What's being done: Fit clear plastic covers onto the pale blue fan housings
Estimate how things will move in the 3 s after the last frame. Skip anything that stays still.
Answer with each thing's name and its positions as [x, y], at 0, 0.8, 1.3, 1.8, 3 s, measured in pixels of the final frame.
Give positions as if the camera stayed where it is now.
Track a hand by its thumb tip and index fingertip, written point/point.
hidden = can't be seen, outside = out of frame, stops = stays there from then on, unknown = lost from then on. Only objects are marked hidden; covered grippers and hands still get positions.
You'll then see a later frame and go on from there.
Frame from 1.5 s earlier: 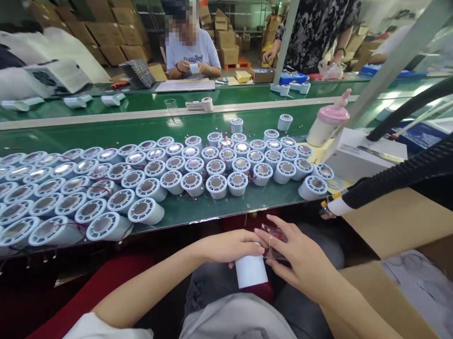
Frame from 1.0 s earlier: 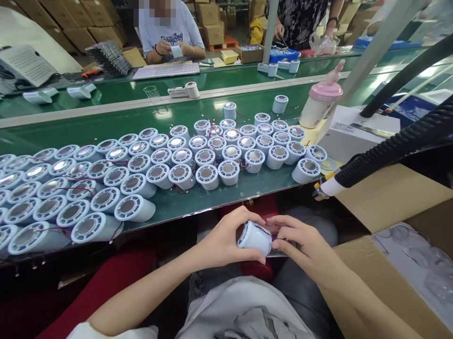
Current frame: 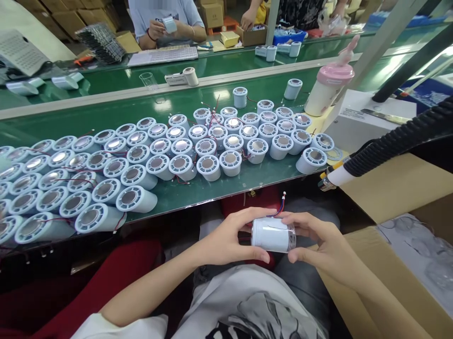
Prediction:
pale blue fan housing: [270, 234] [272, 238] [272, 238] [271, 236] [300, 198]
clear plastic cover: [282, 235] [283, 240] [285, 241] [283, 238] [308, 204]
left hand: [273, 267]/[278, 213] [268, 271]/[281, 217] [269, 273]/[281, 218] [270, 264]/[279, 220] [297, 210]/[307, 180]
right hand: [284, 254]/[282, 225] [288, 230]/[284, 228] [287, 214]/[279, 232] [288, 211]/[269, 247] [308, 217]/[313, 200]

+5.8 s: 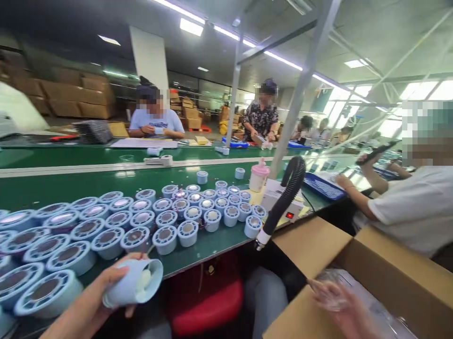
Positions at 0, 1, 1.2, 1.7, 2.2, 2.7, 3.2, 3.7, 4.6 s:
pale blue fan housing: [133, 282] [235, 322] [236, 318] [237, 324] [237, 326] [236, 328] [236, 332] [245, 298] [251, 306]
clear plastic cover: [330, 290] [249, 325] [247, 320] [249, 326] [248, 326] [248, 330] [247, 332] [256, 305] [260, 309]
left hand: [129, 255]/[148, 256] outside/[246, 300] outside/[241, 294] outside/[243, 295] outside/[244, 296] outside/[242, 298] outside/[241, 300] [240, 331]/[244, 259] outside/[254, 281]
right hand: [343, 287]/[317, 290] [252, 306]/[257, 330] [251, 326]/[247, 316] outside/[250, 308] [254, 337]/[249, 308] [251, 309]/[249, 316] [250, 298]/outside [257, 286]/[244, 308] outside/[257, 300]

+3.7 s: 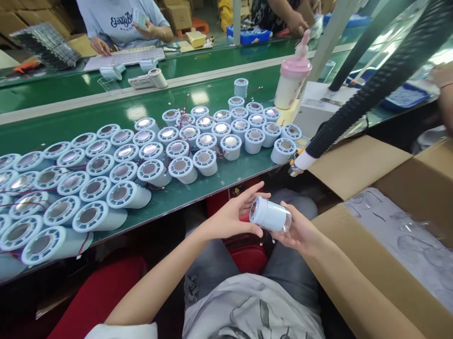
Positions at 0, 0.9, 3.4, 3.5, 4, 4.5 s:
pale blue fan housing: [268, 214] [278, 225] hidden hidden hidden hidden
clear plastic cover: [279, 218] [288, 227] hidden hidden hidden hidden
pale blue fan housing: hidden hidden [196, 232] [217, 244] [244, 231] [251, 227]
clear plastic cover: hidden hidden [266, 235] [255, 230] [262, 232] [262, 227]
left hand: [266, 240]/[266, 183] [278, 253]/[281, 204] [190, 211]/[200, 218] [215, 221]/[224, 227] [257, 248]/[254, 218] [256, 245]/[256, 212]
right hand: [277, 203]/[265, 219] [288, 246]/[286, 221] [266, 247]/[251, 229] [260, 240]/[242, 222] [260, 237]/[268, 244] [266, 237]/[263, 227]

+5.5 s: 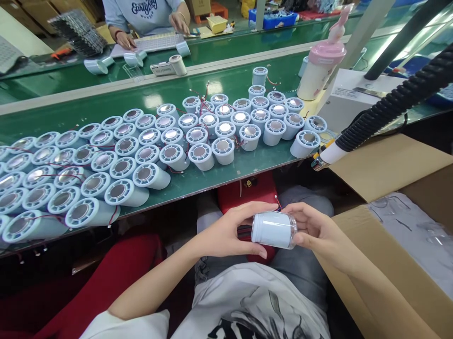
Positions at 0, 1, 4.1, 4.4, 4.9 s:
pale blue fan housing: hidden [171, 180] [234, 224] [256, 216] [268, 219]
left hand: [268, 264]/[280, 208] [270, 258]/[279, 213] [236, 199]/[244, 208] [265, 218]/[265, 209] [271, 245]/[281, 205]
right hand: [289, 235]/[282, 216] [286, 206]/[280, 241] unknown

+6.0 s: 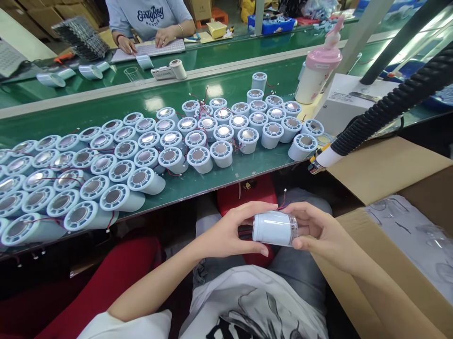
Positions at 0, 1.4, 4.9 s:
pale blue fan housing: hidden [171, 180] [260, 206]
left hand: [270, 261]/[279, 208] [273, 248]/[275, 207] [260, 181]/[263, 194]
right hand: [288, 241]/[283, 215] [290, 215]/[284, 221] [452, 215]/[416, 220]

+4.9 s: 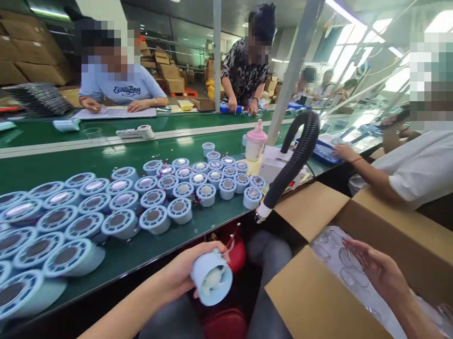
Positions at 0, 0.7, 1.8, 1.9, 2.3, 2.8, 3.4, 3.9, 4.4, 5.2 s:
pale blue fan housing: [212, 277] [219, 288] [235, 268] [243, 248] [254, 227] [228, 247] [196, 325] [170, 319] outside outside
clear plastic cover: [356, 266] [241, 291] [249, 269] [255, 253] [265, 238] [282, 254] [247, 277] [226, 314] [230, 308] [216, 322]
left hand: [218, 243]/[223, 257] [237, 313]/[235, 270] [238, 289]/[237, 244] [248, 260]/[245, 233] [258, 225]/[256, 215] [231, 256]/[220, 237] [215, 338]/[197, 283] [194, 323]/[178, 284] outside outside
right hand: [367, 248]/[353, 257] [242, 284]/[245, 300] [249, 290]/[251, 261] [254, 267]/[259, 247] [257, 244]/[264, 229] [290, 263]/[287, 243] [248, 284]/[241, 249] [233, 320]/[230, 265] [227, 292]/[195, 285] [212, 302]/[191, 305]

